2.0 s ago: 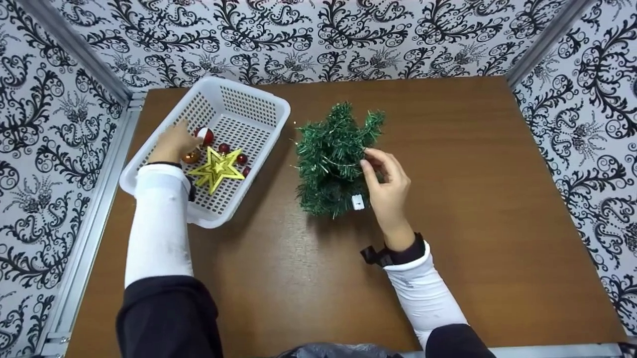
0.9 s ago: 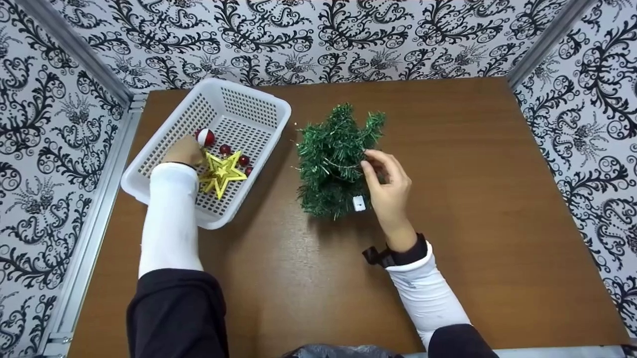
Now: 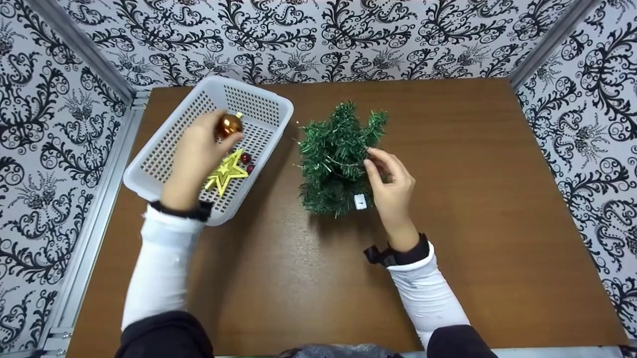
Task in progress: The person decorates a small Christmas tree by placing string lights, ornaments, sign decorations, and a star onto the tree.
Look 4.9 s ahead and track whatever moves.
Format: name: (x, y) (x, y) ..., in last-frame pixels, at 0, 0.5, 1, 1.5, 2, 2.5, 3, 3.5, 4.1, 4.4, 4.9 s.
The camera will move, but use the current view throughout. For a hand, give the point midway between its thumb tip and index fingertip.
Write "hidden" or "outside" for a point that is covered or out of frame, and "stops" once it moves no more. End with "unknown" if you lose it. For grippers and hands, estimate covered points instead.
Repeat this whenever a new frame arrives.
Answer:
shiny gold ball ornament: (230, 125) (284, 190) (318, 224) (324, 235) (329, 241) (322, 245) (310, 238) (308, 231) (313, 224) stops
left hand: (236, 125) (293, 190) (324, 224) (331, 237) (335, 243) (328, 247) (314, 240) (309, 232) (316, 224) stops
right hand: (369, 158) (370, 160) (388, 175) (354, 229) (346, 237) (353, 232) (324, 220) (316, 209) (321, 204) (320, 211) (320, 210)

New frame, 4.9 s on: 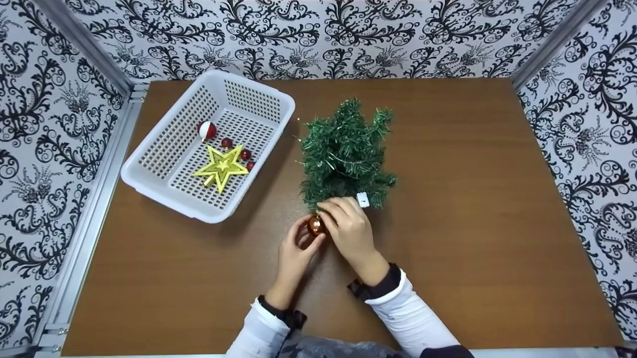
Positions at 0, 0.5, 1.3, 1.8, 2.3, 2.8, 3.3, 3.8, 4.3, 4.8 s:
small red ball ornament: (250, 165) (250, 165) (250, 165) (250, 165) (250, 165) (250, 165) hidden hidden hidden (233, 132)
left hand: (318, 227) (313, 227) (266, 182) (248, 157) (244, 148) (253, 157) (249, 167) (248, 170) (245, 148) (244, 138)

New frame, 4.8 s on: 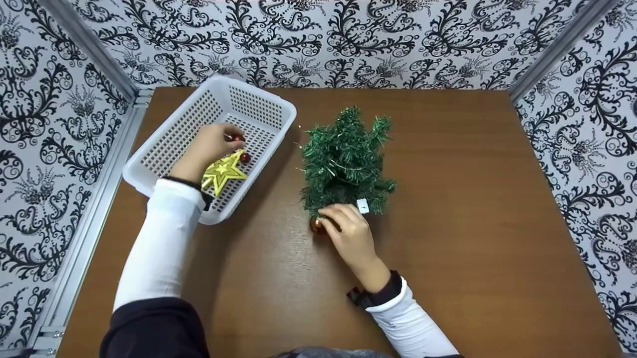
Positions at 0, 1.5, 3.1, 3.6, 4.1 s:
small red ball ornament: (236, 137) (285, 224) (284, 229) (290, 230) (294, 234)
left hand: (246, 144) (290, 226) (290, 233) (295, 234) (300, 237)

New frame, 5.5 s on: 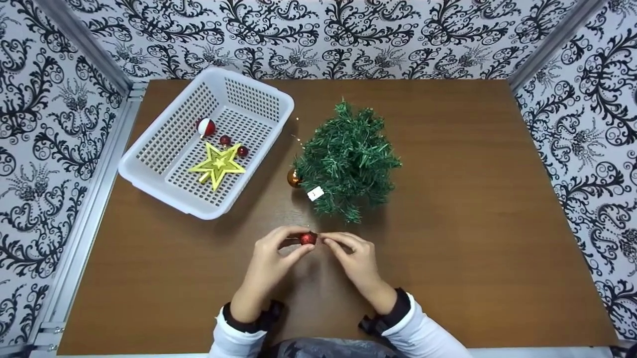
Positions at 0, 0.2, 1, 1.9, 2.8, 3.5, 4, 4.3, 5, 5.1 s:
small red ball ornament: (308, 239) (307, 237) (319, 233) (319, 219) (319, 221) (316, 222) (324, 218) stops
left hand: (313, 242) (312, 241) (323, 237) (322, 222) (322, 225) (318, 226) (283, 205) (247, 161) (243, 129) (243, 131)
right hand: (327, 241) (333, 238) (326, 216) (328, 203) (327, 209) stops

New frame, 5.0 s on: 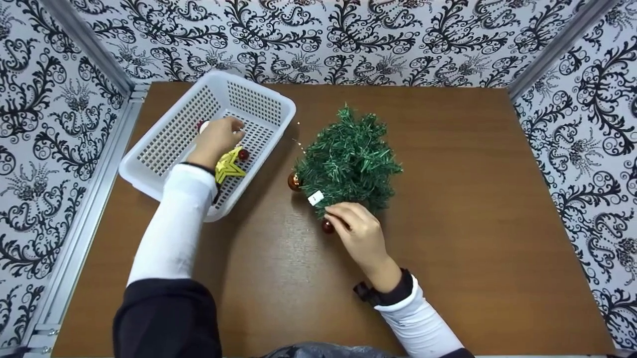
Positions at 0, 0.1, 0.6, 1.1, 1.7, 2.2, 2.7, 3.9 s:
small red ball ornament: (244, 154) (244, 154) hidden hidden (238, 134) (237, 127) (249, 160) (278, 215)
left hand: (245, 133) (245, 135) (248, 157) unknown
right hand: (328, 215) (328, 215) (327, 214) (327, 214) (326, 214) (326, 215) (327, 216) (411, 205)

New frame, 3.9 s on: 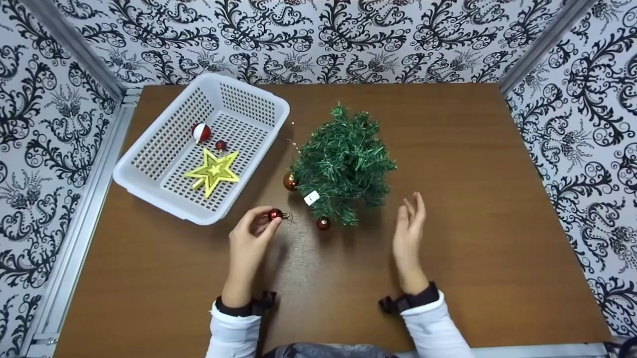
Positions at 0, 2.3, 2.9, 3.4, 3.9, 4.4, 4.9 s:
small red ball ornament: (275, 215) (290, 222) (302, 229) (307, 233) (298, 228) (319, 215) (323, 195)
left hand: (278, 216) (292, 226) (304, 233) (311, 237) (302, 232) (323, 218) (328, 197)

